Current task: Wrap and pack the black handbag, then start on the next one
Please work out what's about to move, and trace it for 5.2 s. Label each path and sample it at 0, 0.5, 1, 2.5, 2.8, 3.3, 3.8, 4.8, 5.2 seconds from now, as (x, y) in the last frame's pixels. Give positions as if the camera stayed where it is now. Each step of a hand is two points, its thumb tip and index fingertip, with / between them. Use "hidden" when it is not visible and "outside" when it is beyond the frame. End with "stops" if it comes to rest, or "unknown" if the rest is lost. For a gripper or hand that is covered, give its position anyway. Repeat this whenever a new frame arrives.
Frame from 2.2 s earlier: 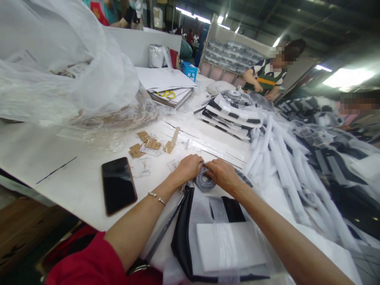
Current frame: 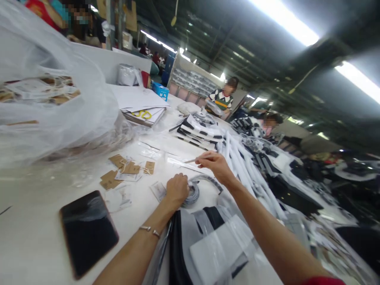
black handbag wrapped in white foam with coiled strap: (211, 241) (204, 247) (204, 247) (206, 250) (211, 248) (209, 248) (210, 248) (213, 250) (212, 253)
brown paper strip: (192, 161) (209, 194) (198, 189) (191, 186) (194, 187) (187, 176) (190, 178) (191, 184) (193, 184)
left hand: (185, 186)/(186, 184) (184, 183)/(184, 180) (184, 183)/(185, 181) (188, 179)/(186, 175) (186, 171)/(184, 184) (187, 177)/(186, 181) (189, 179)/(187, 184) (196, 193)/(194, 187) (192, 189)/(191, 184)
right hand: (199, 161)/(199, 160) (202, 195)/(203, 195) (198, 194)/(198, 193) (193, 184)/(188, 183) (194, 181)/(188, 176) (194, 188)/(188, 185) (191, 182)/(194, 177) (196, 186)/(194, 185) (194, 182)/(191, 183)

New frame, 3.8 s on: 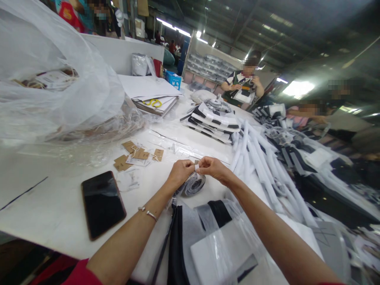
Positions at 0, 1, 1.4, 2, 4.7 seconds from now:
brown paper strip: (197, 167) (198, 173) (200, 174) hidden hidden
left hand: (196, 168)/(193, 173) (202, 182)/(201, 176) (198, 178)/(197, 173) (205, 174)/(198, 173) (201, 175)/(198, 174)
right hand: (197, 171)/(201, 167) (203, 176)/(201, 174) (200, 172)/(197, 173) (194, 190)/(197, 171) unknown

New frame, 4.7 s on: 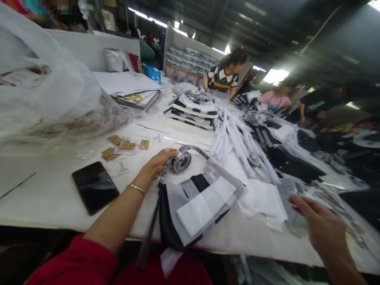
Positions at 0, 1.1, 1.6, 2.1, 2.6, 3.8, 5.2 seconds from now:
black handbag wrapped in white foam with coiled strap: (197, 204) (188, 205) (189, 203) (190, 203) (192, 204) (201, 199) (199, 192)
left hand: (181, 155)/(180, 155) (183, 153)/(179, 152) (182, 151)/(179, 152) (178, 151)/(176, 153) (162, 138)/(164, 139) (186, 219)/(203, 205) (204, 216)/(212, 194)

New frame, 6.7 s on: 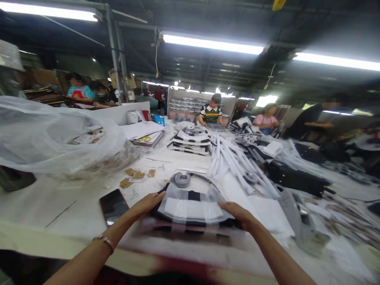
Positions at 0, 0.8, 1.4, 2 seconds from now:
black handbag wrapped in white foam with coiled strap: (191, 206) (193, 128) (192, 131) (189, 128)
left hand: (166, 193)/(162, 204) (180, 123)/(176, 121) (192, 138)/(192, 132) (201, 179)/(203, 171)

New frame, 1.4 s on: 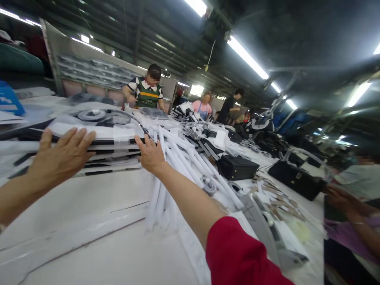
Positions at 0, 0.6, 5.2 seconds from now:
black handbag with gold buckle: (237, 168) (237, 168) outside
left hand: (93, 149)/(95, 133) (127, 273)/(133, 234) unknown
right hand: (137, 155)/(137, 136) outside outside

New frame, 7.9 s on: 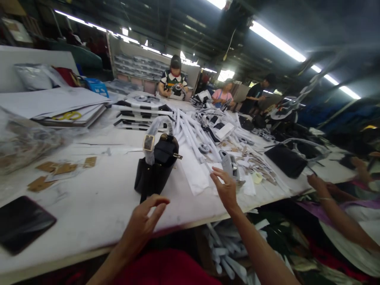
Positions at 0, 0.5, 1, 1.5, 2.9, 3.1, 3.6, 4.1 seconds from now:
small clear plastic sleeve: (209, 171) (174, 220) (143, 241) (115, 241) (136, 222) (141, 197) (139, 195) (140, 194)
left hand: (167, 206)/(167, 202) (177, 202)/(184, 205) (156, 214)/(152, 217) (123, 223)/(122, 229) (140, 198)/(137, 203) (142, 181)/(140, 186) (141, 174)/(139, 179) (142, 180)/(144, 179)
right hand: (214, 175)/(211, 173) (188, 198)/(187, 198) (150, 208)/(154, 209) (140, 201)/(145, 199) (155, 188)/(150, 189) (157, 185)/(155, 186) (147, 171)/(148, 179) (144, 171)/(147, 179)

